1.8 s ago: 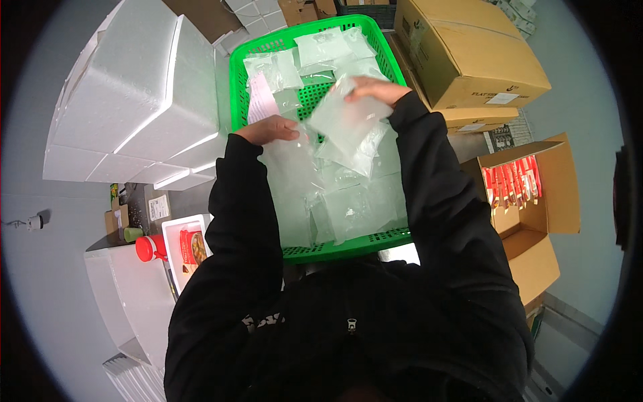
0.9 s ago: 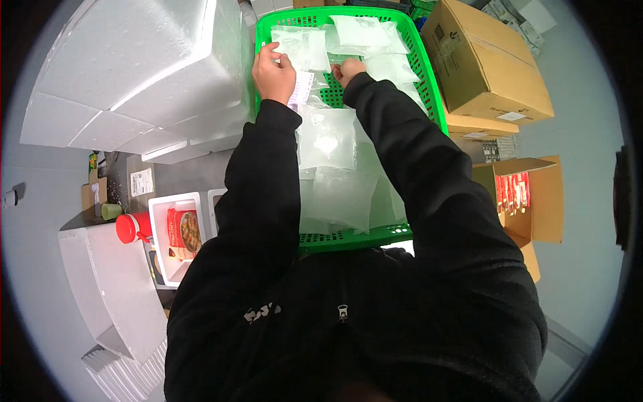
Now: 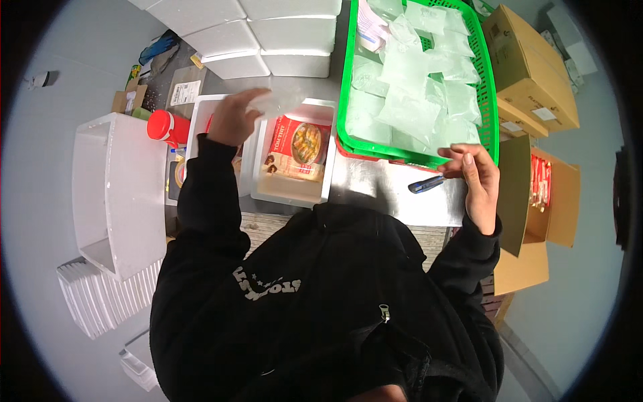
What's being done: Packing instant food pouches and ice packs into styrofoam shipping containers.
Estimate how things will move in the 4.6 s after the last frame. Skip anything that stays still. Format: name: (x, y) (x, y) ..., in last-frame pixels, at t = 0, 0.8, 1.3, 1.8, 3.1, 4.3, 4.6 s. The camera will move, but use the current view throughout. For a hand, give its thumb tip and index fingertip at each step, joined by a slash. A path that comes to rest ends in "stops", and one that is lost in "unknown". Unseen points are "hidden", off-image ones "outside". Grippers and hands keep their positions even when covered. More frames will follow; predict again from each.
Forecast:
pink paper slip: (372, 28) (372, 28) (372, 28) (372, 28) (372, 28) (375, 133) (316, 146)
clear ice pack: (410, 114) (403, 108) (398, 57) (391, 66) hidden hidden hidden
clear plastic scrap: (281, 98) (291, 109) (263, 168) hidden hidden hidden hidden
clear ice pack: hidden hidden hidden hidden (421, 17) (410, 62) (410, 62)
left hand: (264, 106)/(269, 87) (303, 106)/(301, 101) (273, 156)/(270, 153) (261, 161)/(258, 160) (320, 136)/(297, 100) (353, 196)/(326, 141) (306, 150)/(303, 134)
right hand: (465, 152)/(452, 147) (399, 135)/(419, 95) (397, 78)/(405, 42) (380, 20)/(378, 13) (394, 28)/(430, 13) (400, 126)/(375, 111) (373, 189)/(365, 152)

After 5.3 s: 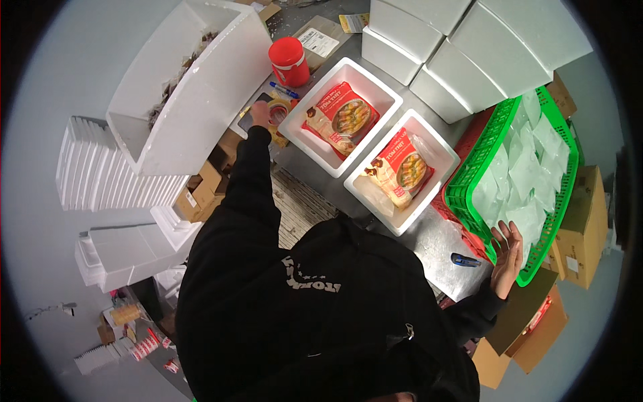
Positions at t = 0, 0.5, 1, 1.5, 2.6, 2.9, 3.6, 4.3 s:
clear ice pack: (522, 166) (522, 166) (533, 160) (411, 198) (406, 188) (418, 193) (441, 207) (441, 207)
clear ice pack: hidden hidden hidden (531, 219) (433, 152) (442, 164) stops
clear ice pack: hidden hidden hidden hidden hidden (532, 153) (515, 127) (568, 208)
left hand: (264, 104)/(264, 103) (262, 99)/(262, 93) (366, 141)/(375, 133) (405, 197)/(417, 183) (399, 188)/(387, 182) (415, 194)/(409, 176) (501, 216)/(507, 208) (503, 172)/(513, 141)
right hand: (519, 245)/(512, 226) (532, 237)/(539, 230) (518, 184)/(544, 146) (508, 223)/(544, 194) (443, 133)/(434, 119) (523, 163)/(541, 141) (511, 143)/(522, 121) (580, 216)/(571, 192)

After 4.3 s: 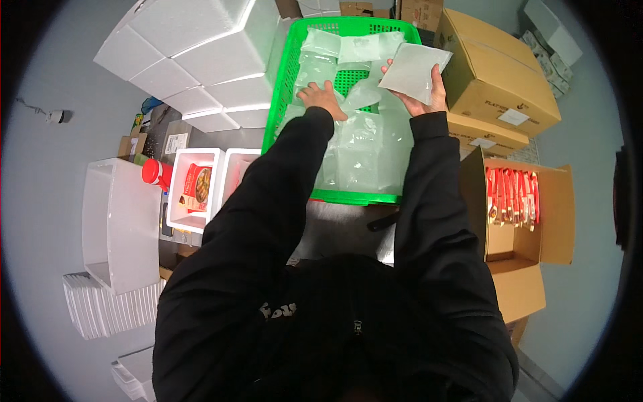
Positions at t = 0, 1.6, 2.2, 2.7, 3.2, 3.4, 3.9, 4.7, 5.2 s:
clear ice pack: (414, 72) (419, 75) (425, 76) (424, 77) (429, 79) (427, 76) (438, 74) (441, 89) (406, 85)
clear ice pack: hidden hidden hidden (344, 140) (312, 129) (295, 124) (239, 110) (212, 158) hidden
left hand: (340, 117)/(325, 86) (380, 173)/(355, 154) (367, 127)/(369, 115) (340, 68)/(345, 63) (379, 115)/(375, 116) (376, 106)/(375, 108) (210, 117)/(208, 114) (215, 156)/(197, 150) (286, 176)/(322, 168)
right hand: (431, 61)/(404, 56) (433, 62)/(415, 58) (445, 64)/(423, 57) (446, 65)/(427, 57) (443, 67)/(425, 60) (441, 65)/(423, 58) (452, 68)/(430, 60) (449, 78)/(434, 71) (419, 67)/(411, 64)

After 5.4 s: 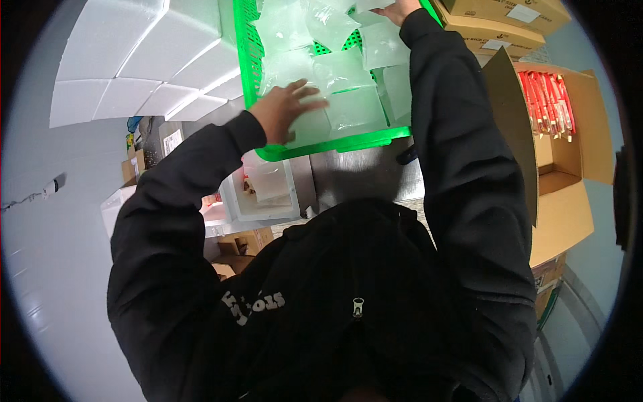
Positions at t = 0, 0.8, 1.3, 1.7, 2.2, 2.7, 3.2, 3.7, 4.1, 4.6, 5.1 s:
clear ice pack: (376, 4) outside (340, 72) (229, 163) (224, 193) (226, 201) (227, 200) (226, 184) (226, 181) (206, 197) (206, 197)
clear ice pack: (304, 121) (178, 125) (207, 206) (218, 212) hidden hidden hidden hidden hidden hidden hidden
clear ice pack: hidden hidden hidden hidden hidden (311, 60) (191, 154) (204, 161) stops
left hand: (291, 129)/(323, 100) (191, 150)/(170, 122) (209, 212)/(203, 197) (202, 201)/(206, 192) (200, 201)/(211, 189) (204, 208)/(209, 201) (202, 215)/(202, 208) (221, 202)/(200, 203) (218, 165)/(206, 156) (168, 215)/(162, 216) (148, 264)/(148, 264)
right hand: outside outside (321, 93)/(325, 68) (206, 195)/(206, 174) (327, 88)/(319, 44) (319, 83)/(289, 41) (210, 151)/(161, 154) (216, 157)/(183, 155) (320, 33)/(317, 0) (419, 52)/(413, 34) (390, 31)/(378, 25)

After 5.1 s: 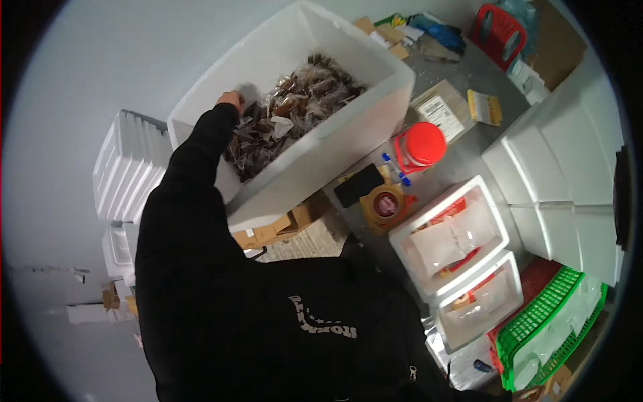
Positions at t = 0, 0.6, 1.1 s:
brown sauce packets: hidden (306, 96) (319, 57)
left hand: (241, 103)/(241, 102) (294, 102)/(297, 103) (291, 47)/(297, 44)
right hand: (545, 394)/(550, 382) (525, 371)/(532, 366) (487, 381)/(494, 378)

